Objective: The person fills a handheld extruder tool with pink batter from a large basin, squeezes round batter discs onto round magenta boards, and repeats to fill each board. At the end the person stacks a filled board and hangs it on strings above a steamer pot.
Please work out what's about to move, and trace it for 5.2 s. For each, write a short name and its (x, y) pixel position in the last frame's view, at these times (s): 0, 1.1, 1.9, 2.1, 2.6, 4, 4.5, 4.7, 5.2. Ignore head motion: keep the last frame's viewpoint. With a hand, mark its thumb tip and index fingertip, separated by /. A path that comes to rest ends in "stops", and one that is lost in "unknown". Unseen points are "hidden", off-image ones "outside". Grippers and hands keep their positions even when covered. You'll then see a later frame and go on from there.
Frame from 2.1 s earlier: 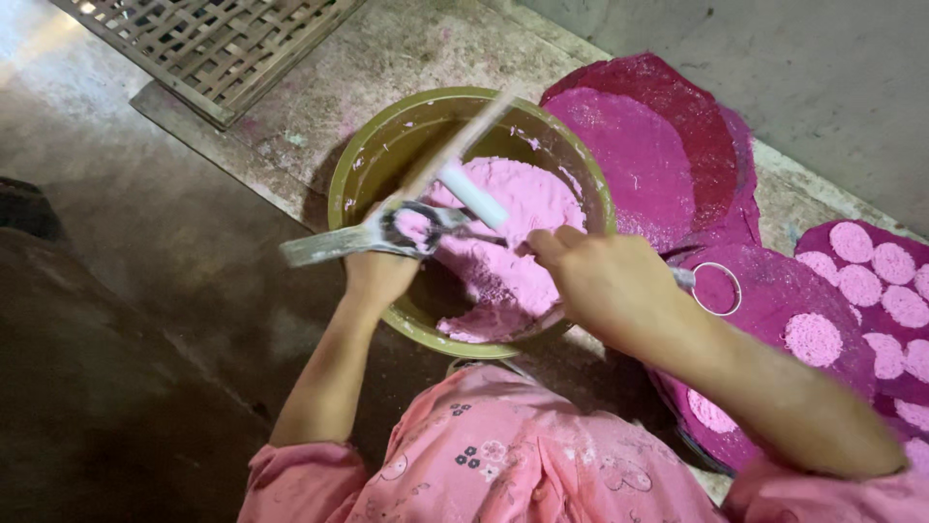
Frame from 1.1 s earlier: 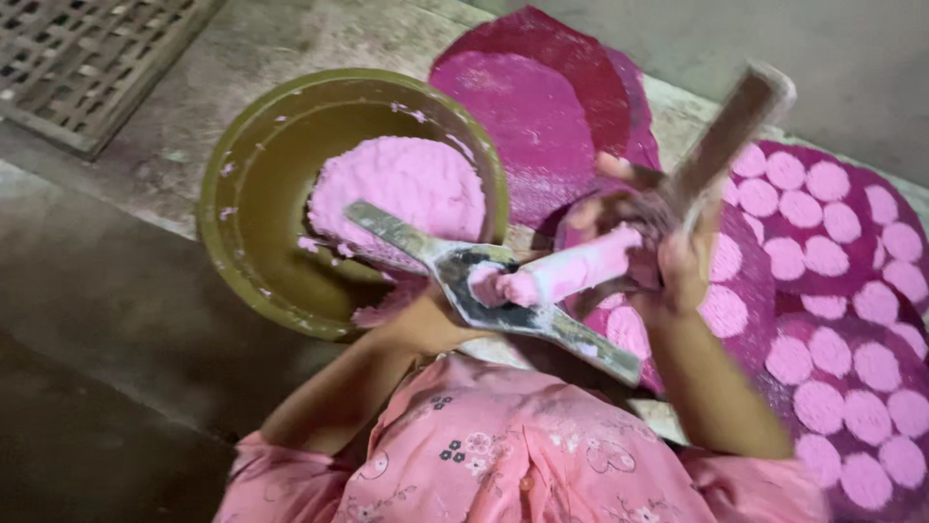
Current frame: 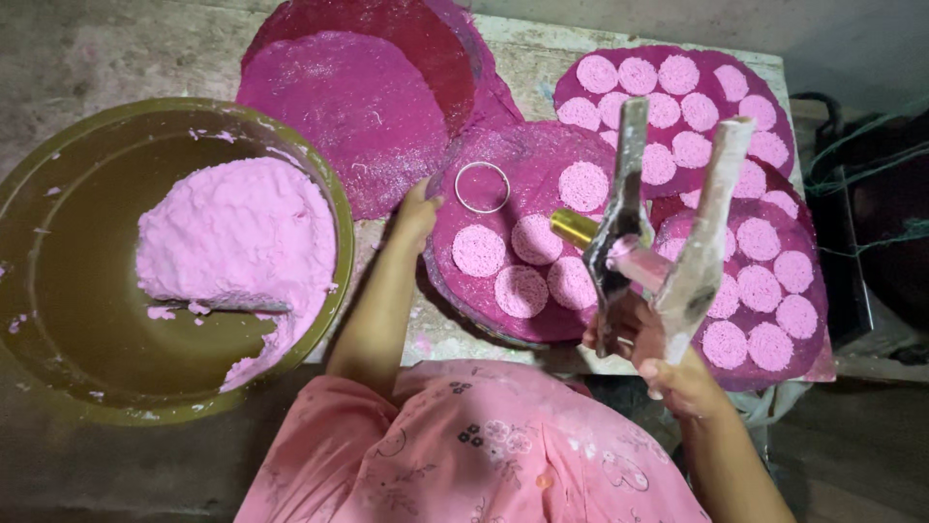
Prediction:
two-handled dough extruder press: (642, 267) (523, 296) (488, 215) (508, 218) (485, 215) (659, 217) (709, 251) (674, 240) (542, 176)
thin white ring mold: (482, 186) (482, 186) (482, 186) (482, 186) (482, 186) (483, 250) (514, 210) (517, 212) (512, 205)
left hand: (454, 184)/(452, 158) (394, 179)/(474, 137) (376, 156)/(388, 143) (409, 162)/(421, 155) (384, 140)/(396, 139) (482, 280)/(478, 197) (520, 233)/(513, 167) (530, 206)/(515, 159) (426, 101)/(461, 117)
right hand: (646, 369)/(611, 295) (600, 299)/(542, 319) (542, 224)/(548, 276) (555, 221)/(561, 276) (529, 234)/(529, 253) (703, 282)/(650, 237) (747, 319)/(697, 274) (721, 298)/(658, 274) (584, 186)/(599, 235)

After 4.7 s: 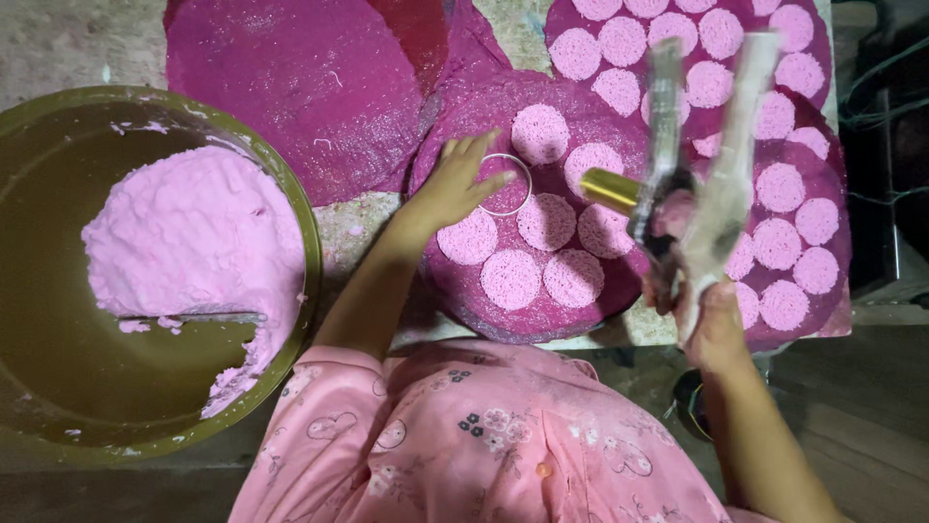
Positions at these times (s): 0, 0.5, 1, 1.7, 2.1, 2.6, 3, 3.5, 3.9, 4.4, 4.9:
two-handled dough extruder press: (682, 218) (525, 149) (525, 146) (518, 131) (500, 127) (654, 145) (758, 227) (652, 223) (426, 499) (64, 435) outside
metal dough knife: (196, 317) (196, 317) (196, 317) (196, 317) (196, 317) (196, 317) (196, 317) (196, 317) (196, 317) (181, 318) (166, 318)
thin white ring mold: (502, 185) (494, 184) (494, 184) (494, 184) (494, 184) (500, 182) (486, 119) (479, 112) stops
left hand: (516, 178)/(497, 120) (378, 64)/(422, 84) (397, 70)/(427, 93) (386, 53)/(419, 79) (366, 38)/(408, 59) (508, 222)/(485, 137) (495, 155)/(465, 55) (556, 240)/(572, 141) (430, 487)/(443, 446) (136, 473)/(177, 438) (33, 390)/(19, 371)
right hand: (734, 291)/(662, 253) (576, 160)/(595, 211) (562, 157)/(590, 173) (553, 145)/(575, 158) (544, 140)/(559, 150) (693, 213)/(635, 206) (778, 286)/(719, 270) (662, 305)/(657, 289) (515, 492)/(492, 391) (313, 431)/(322, 370) (166, 329)/(143, 306)

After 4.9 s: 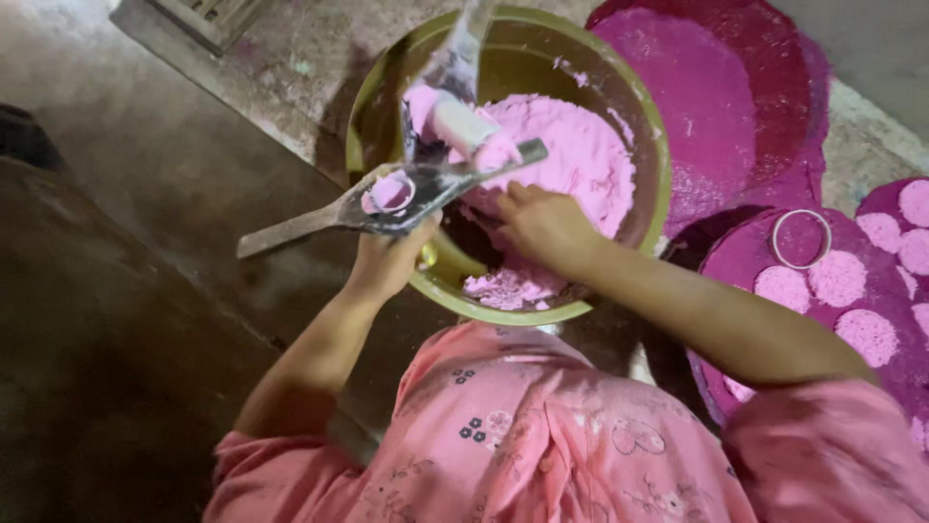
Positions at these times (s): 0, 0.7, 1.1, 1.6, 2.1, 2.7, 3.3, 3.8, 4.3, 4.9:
two-handled dough extruder press: (406, 186) (402, 212) (405, 214) (504, 234) (484, 209) (468, 164) (497, 202) (472, 193) (446, 153) (478, 147)
metal dough knife: (486, 221) (531, 270) (535, 316) (607, 237) (583, 233) (570, 205) (572, 216) (562, 203) (545, 150) (547, 182)
left hand: (436, 213)/(437, 193) (440, 209)/(430, 191) (442, 208)/(431, 187) (507, 238)/(509, 182) (492, 251)/(493, 171) (489, 208)/(489, 184) (498, 208)/(502, 147) (483, 189)/(473, 121) (473, 150)/(451, 106) (487, 164)/(446, 82)
right hand: (505, 232)/(504, 205) (579, 294)/(565, 277) (559, 348)/(531, 308) (635, 253)/(621, 234) (657, 256)/(647, 230) (649, 242)/(655, 219) (662, 259)/(641, 233) (667, 248)/(648, 226) (627, 212)/(615, 164) (568, 217)/(554, 171)

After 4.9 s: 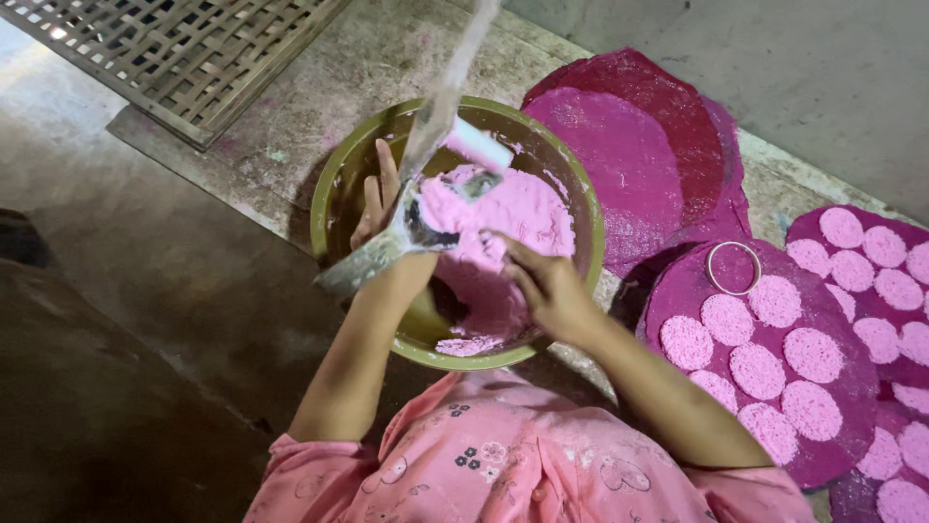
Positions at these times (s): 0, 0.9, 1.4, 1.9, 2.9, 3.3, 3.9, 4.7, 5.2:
two-handled dough extruder press: (427, 212) (602, 337) (718, 392) outside (765, 391) (722, 338) (720, 320) (713, 325) (790, 344)
metal dough knife: (491, 237) (504, 285) (511, 308) stops
stack of round magenta mats: (758, 360) (758, 360) (758, 360) (732, 368) (743, 374) stops
left hand: (436, 226)/(393, 161) (620, 375)/(611, 337) (729, 431)/(718, 395) (719, 262)/(714, 253) (749, 269)/(795, 260) (676, 230)/(700, 231) (690, 220)/(708, 230) (679, 220)/(697, 231) (710, 325)/(707, 267)
right hand: (508, 266)/(491, 227) (773, 375)/(814, 272) (862, 504)/(865, 370) outside/(884, 500) (873, 428)/(783, 444) (817, 369)/(769, 420) (799, 361)/(781, 395) (785, 362)/(771, 402) (899, 442)/(810, 381)

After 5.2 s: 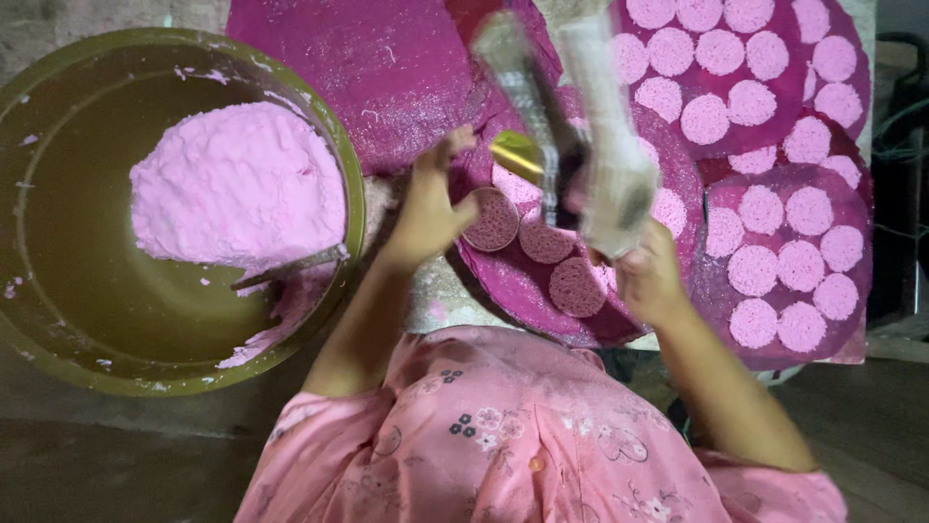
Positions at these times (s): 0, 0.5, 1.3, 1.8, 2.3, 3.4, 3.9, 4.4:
two-handled dough extruder press: (578, 174) (690, 202) (356, 62) stops
thin white ring mold: (489, 221) (484, 220) (383, 297) (400, 312) hidden hidden hidden hidden
left hand: (488, 193)/(468, 127) (494, 260)/(460, 174) (401, 325)/(384, 258) (554, 391)/(572, 384) (649, 339)/(653, 310) (769, 308)/(752, 290) (928, 388)/(901, 363) outside
right hand: (641, 257)/(588, 213) (706, 278)/(654, 242) (376, 126)/(396, 73) (781, 424)/(807, 424) outside outside unknown

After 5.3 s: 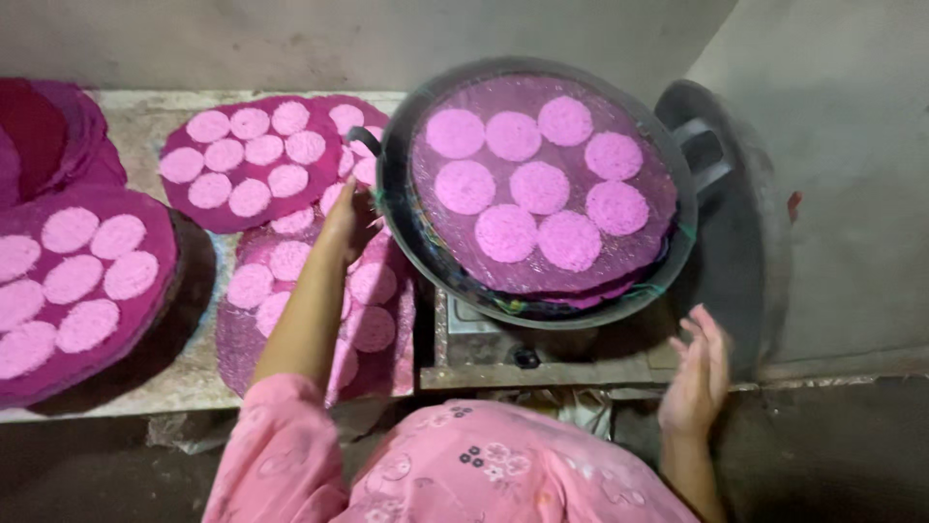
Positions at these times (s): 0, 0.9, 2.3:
string-handled steamer rack with mats: (540, 192) (539, 186) (555, 175)
left hand: (355, 164)/(389, 180) (328, 203)/(335, 208) outside
right hand: (708, 344)/(706, 317) (725, 340)/(714, 336) (758, 124)/(741, 130)

